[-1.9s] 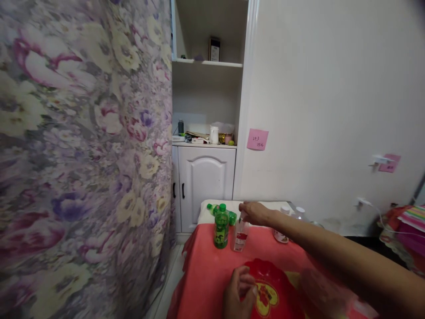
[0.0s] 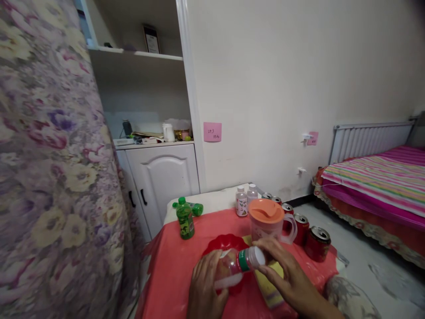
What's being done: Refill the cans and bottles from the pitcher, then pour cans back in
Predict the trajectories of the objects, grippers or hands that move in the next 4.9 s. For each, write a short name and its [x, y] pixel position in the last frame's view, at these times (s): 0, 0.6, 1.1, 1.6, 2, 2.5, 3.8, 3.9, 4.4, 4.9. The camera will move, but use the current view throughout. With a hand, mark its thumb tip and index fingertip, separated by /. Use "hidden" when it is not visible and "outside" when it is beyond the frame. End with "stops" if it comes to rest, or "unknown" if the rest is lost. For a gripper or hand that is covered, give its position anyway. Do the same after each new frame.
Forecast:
clear plastic bottle with red label: [229, 268] [229, 270] [229, 269] [233, 269] [229, 267] [215, 256] [210, 255] [209, 258] [204, 253] [219, 254]
white bottle cap: [256, 257] [257, 260] [258, 258] [262, 258] [273, 250] [303, 271] [300, 266] stops
left hand: [215, 284]/[220, 255] [218, 286]/[221, 255] [222, 286]/[222, 255] [225, 284]/[226, 255] [225, 279]/[221, 251] [223, 266]/[209, 245] [222, 260]/[207, 245] [222, 263]/[206, 247] [215, 255]/[201, 240] [225, 260]/[214, 241]
right hand: [261, 267]/[254, 247] [256, 266]/[252, 252] [262, 268]/[254, 249] [262, 268]/[256, 249] [274, 259]/[268, 242] [300, 270]/[301, 265] [302, 298]/[296, 290] [300, 305]/[292, 291] [302, 310]/[291, 293] [303, 267]/[297, 260]

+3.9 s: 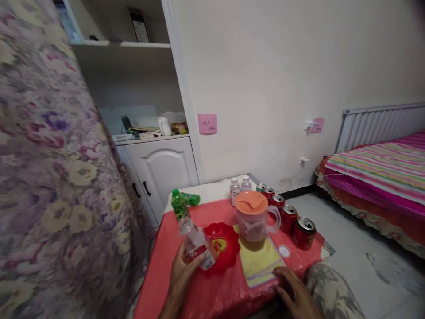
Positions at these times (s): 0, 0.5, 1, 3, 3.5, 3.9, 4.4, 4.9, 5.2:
clear plastic bottle with red label: [197, 245] [193, 240] [206, 239] [209, 244] [207, 244] [208, 242] stops
plastic pitcher with orange lid: [252, 217] [252, 217] [252, 217] [238, 223] [227, 224] [227, 221] [227, 216] [227, 213] [227, 211]
left hand: [204, 251]/[193, 236] [199, 243]/[189, 230] [210, 247]/[202, 230] [208, 260]/[203, 235] [208, 259]/[202, 234] stops
right hand: [277, 287]/[273, 275] [280, 291]/[272, 277] [280, 256]/[278, 249] [254, 194]/[264, 208] [234, 192]/[251, 203] [228, 190]/[247, 196] [223, 190]/[242, 190] [219, 190]/[236, 191] [218, 188]/[234, 191]

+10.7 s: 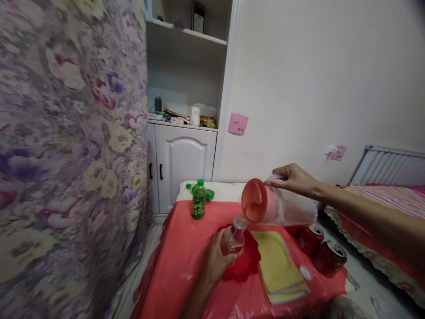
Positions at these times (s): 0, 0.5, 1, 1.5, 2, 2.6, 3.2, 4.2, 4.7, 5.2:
white bottle cap: [305, 273] [305, 273] [305, 273] [305, 273] [305, 273] [305, 268] [306, 270] [249, 222] [243, 217] [241, 218]
plastic pitcher with orange lid: [278, 205] [278, 205] [275, 212] [279, 224] [281, 230] stops
right hand: [265, 183]/[285, 185] [265, 183]/[284, 186] [277, 185]/[294, 193] [301, 208]/[307, 224] [308, 217]/[309, 231] [310, 259]/[306, 247] [309, 274]/[306, 263] [254, 228]/[246, 213] [249, 222]/[238, 210] [248, 220]/[234, 223]

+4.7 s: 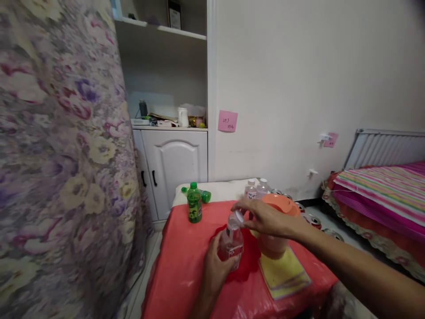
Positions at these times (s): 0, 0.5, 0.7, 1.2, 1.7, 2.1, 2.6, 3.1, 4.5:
right hand: [243, 223]/[231, 212] [241, 221]/[227, 227] [241, 222]/[229, 227] [235, 229]/[238, 216] [239, 225]/[232, 218] [239, 225]/[229, 217] [239, 224]/[232, 217] [236, 226]/[233, 219] [233, 225]/[229, 216]

